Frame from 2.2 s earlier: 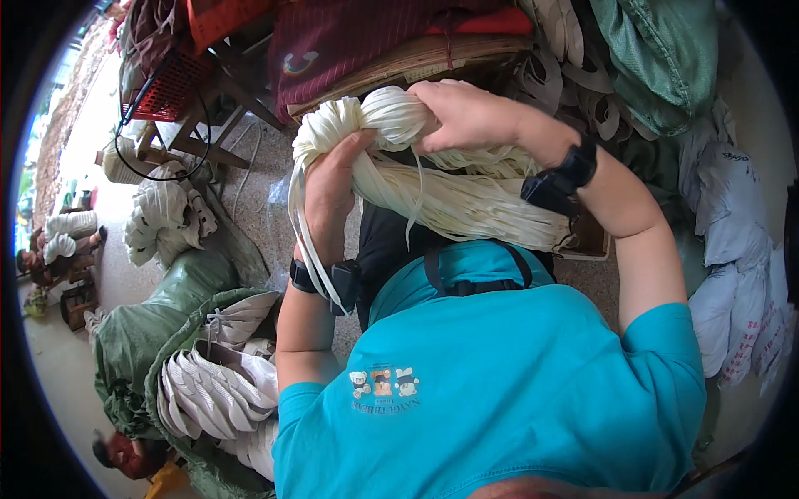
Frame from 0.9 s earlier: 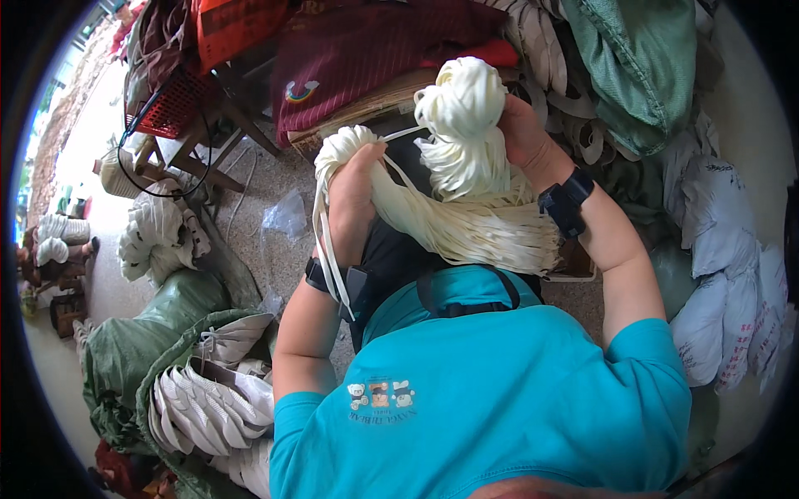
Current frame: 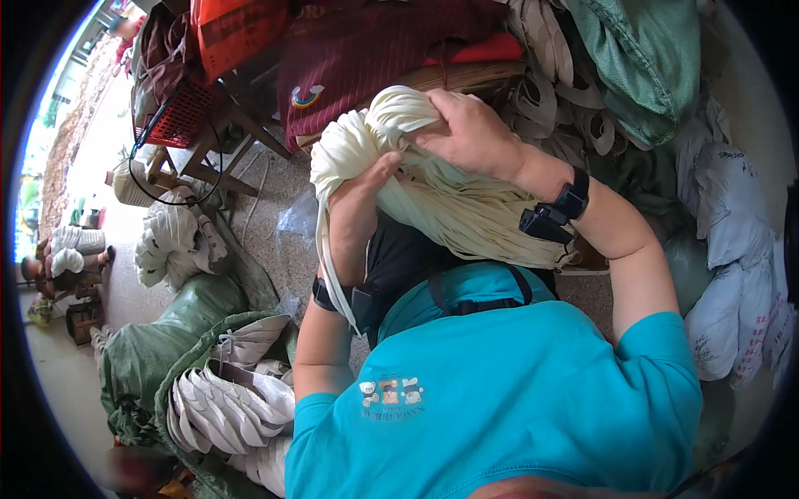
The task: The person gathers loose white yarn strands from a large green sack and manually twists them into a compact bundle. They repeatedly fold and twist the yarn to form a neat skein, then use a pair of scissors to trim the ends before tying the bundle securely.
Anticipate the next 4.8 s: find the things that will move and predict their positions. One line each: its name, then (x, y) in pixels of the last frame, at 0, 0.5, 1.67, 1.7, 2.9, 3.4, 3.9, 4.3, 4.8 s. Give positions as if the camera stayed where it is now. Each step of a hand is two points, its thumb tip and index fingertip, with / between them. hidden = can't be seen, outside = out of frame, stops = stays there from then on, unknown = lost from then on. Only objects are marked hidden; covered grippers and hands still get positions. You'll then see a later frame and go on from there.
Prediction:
bundle of white yarn strands: (418, 181) (431, 183) (443, 183) (445, 180) (641, 209) (663, 262) (669, 243) (665, 230) (655, 214)
left hand: (389, 157)/(388, 144) (384, 155)/(387, 148) (422, 179)/(424, 161) (425, 179)/(428, 158) (656, 150)/(651, 130) (660, 153)/(657, 147) (660, 167)/(662, 166) (664, 196)/(668, 200) (649, 173)/(652, 173)
right hand: (417, 134)/(420, 106) (441, 109)/(430, 83) (442, 122)/(426, 126) (445, 128)/(430, 124) (770, 234)/(762, 219) (748, 247)/(744, 249) (729, 214)/(722, 214) (703, 187)/(698, 182) (688, 190)/(675, 178)

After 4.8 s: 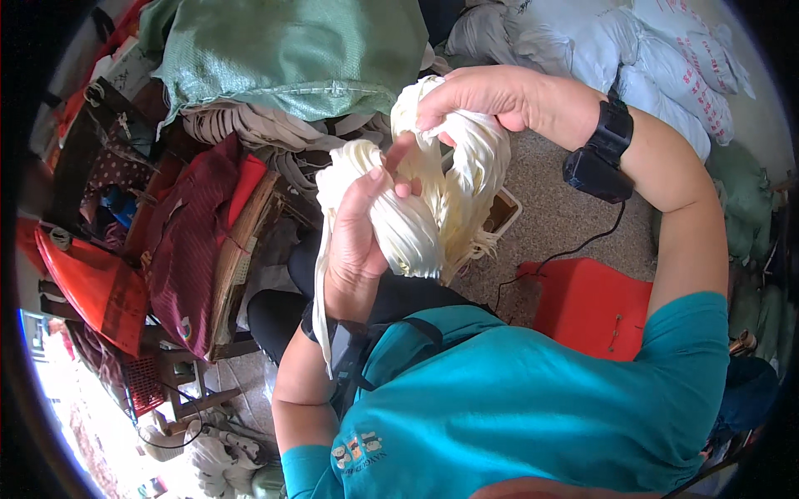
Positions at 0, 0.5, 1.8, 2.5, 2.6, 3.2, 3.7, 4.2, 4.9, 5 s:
bundle of white yarn strands: (424, 187) (425, 194) (493, 188) (463, 194) (457, 196) (424, 194) (421, 205) (447, 208) (428, 220) (431, 221)
left hand: (377, 168)/(389, 157) (370, 183)/(392, 170) (341, 179)/(345, 177) (410, 179)/(428, 170) (414, 183)/(437, 170) (398, 182)/(421, 157) (338, 178)/(349, 171) (380, 192)/(391, 179) (358, 207)/(365, 211) (350, 200)/(359, 203)
right hand: (425, 129)/(414, 130) (447, 165)/(439, 163) outside (490, 87)/(473, 93) (471, 103)/(456, 109) (425, 146)/(410, 142) (474, 85)/(441, 92) (472, 67)/(445, 74) (448, 91)/(432, 97) (445, 88)/(430, 94)

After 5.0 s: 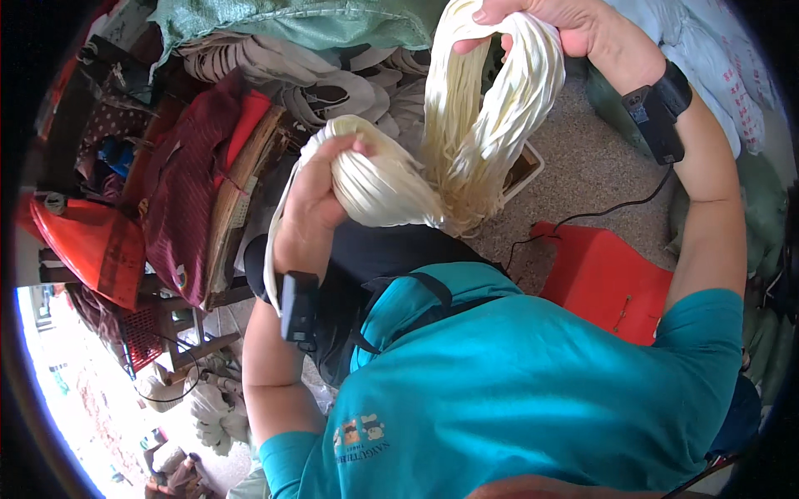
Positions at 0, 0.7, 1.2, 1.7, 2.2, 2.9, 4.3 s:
bundle of white yarn strands: (449, 168) (432, 183) (419, 192) (429, 154) (439, 182) (393, 187) (468, 151)
left hand: (358, 140)/(368, 143) (321, 218)/(326, 210) (343, 249)/(359, 239) (372, 160)/(383, 161) (406, 142)/(449, 137) (343, 144)/(370, 116) (324, 178)/(334, 174)
right hand: (478, 22)/(459, 28) (459, 54)/(438, 57) (448, 57)/(427, 62) outside/(436, 8) (504, 218)/(387, 163) (487, 254)/(393, 203) outside

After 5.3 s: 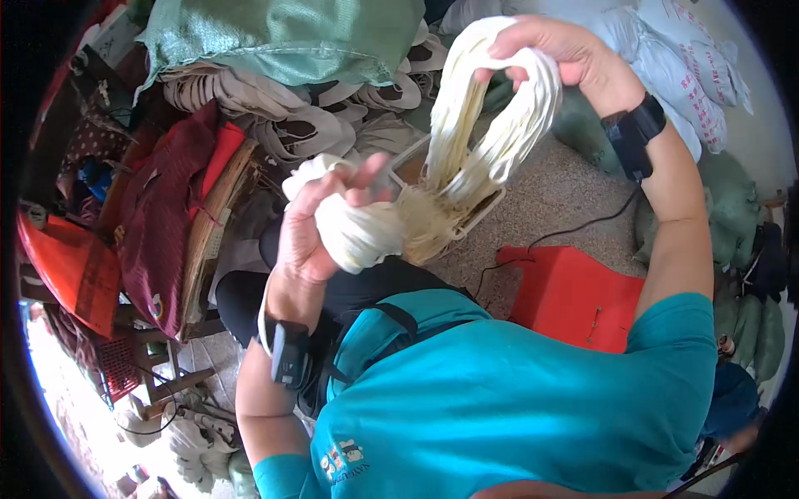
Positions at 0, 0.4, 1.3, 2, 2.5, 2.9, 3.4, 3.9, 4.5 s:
bundle of white yarn strands: (431, 187) (405, 179) (336, 179) (362, 109) (345, 129) (358, 146) (329, 180) (293, 194) (302, 201)
left hand: (323, 179)/(341, 172) (335, 158)/(353, 147) (202, 196)/(221, 148) (236, 158)/(240, 155) (276, 168)/(283, 163) (293, 185)/(299, 180) (270, 178)/(282, 169) (190, 212)/(199, 179) (202, 217)/(234, 156)
right hand: (497, 42)/(473, 42) (424, 142)/(370, 101) (495, 259)/(405, 230) (515, 106)/(413, 51) outside/(331, 2) outside/(333, 23) (337, 115)/(270, 92) (462, 245)/(353, 207) (483, 218)/(407, 175)

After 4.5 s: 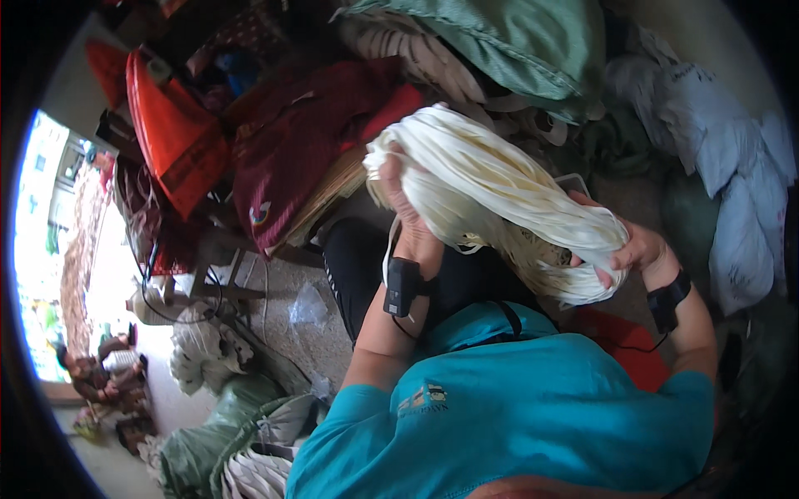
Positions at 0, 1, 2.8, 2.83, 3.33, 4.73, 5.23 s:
bundle of white yarn strands: (487, 187) (509, 206) (533, 153) (533, 152) (538, 172) (509, 153) (503, 181)
left hand: (386, 155)/(430, 117) (580, 209)/(596, 208) (547, 32)/(560, 52) (548, 32)/(563, 52) (591, 91)/(539, 123) (570, 120)/(544, 93) (529, 88)/(516, 110)
right hand: (620, 267)/(567, 206) (581, 227)/(548, 180) (524, 96)/(500, 76) (524, 96)/(500, 77) (571, 115)/(513, 108) (528, 143)/(486, 117) (503, 153)/(465, 149)

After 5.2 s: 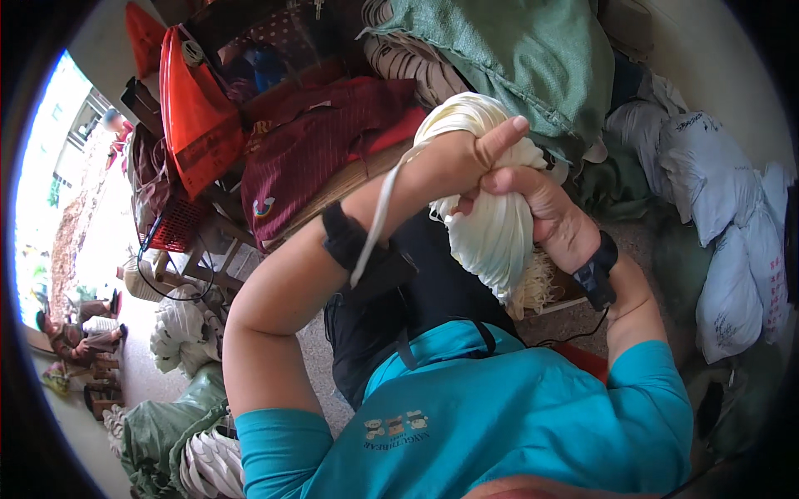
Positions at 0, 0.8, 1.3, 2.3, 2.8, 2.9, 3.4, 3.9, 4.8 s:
bundle of white yarn strands: (489, 206) (552, 211) (535, 218) (493, 258) (510, 248) (515, 242) (519, 213) (457, 137) (522, 174)
left hand: (522, 123)/(511, 143) (464, 155)/(484, 179) (505, 164)/(526, 169) (478, 193)/(537, 212) (434, 191)/(475, 192) (442, 186)/(480, 189) (466, 147)/(506, 152) (318, 2)/outside (472, 62)/(495, 64)
right hand: (491, 180)/(459, 173) (554, 164)/(530, 157) (516, 174)/(504, 174) (475, 165)/(466, 190) (553, 255)/(552, 252) (554, 265)/(554, 258) (483, 234)/(468, 234) (513, 209)/(503, 203) (596, 212)/(595, 208)

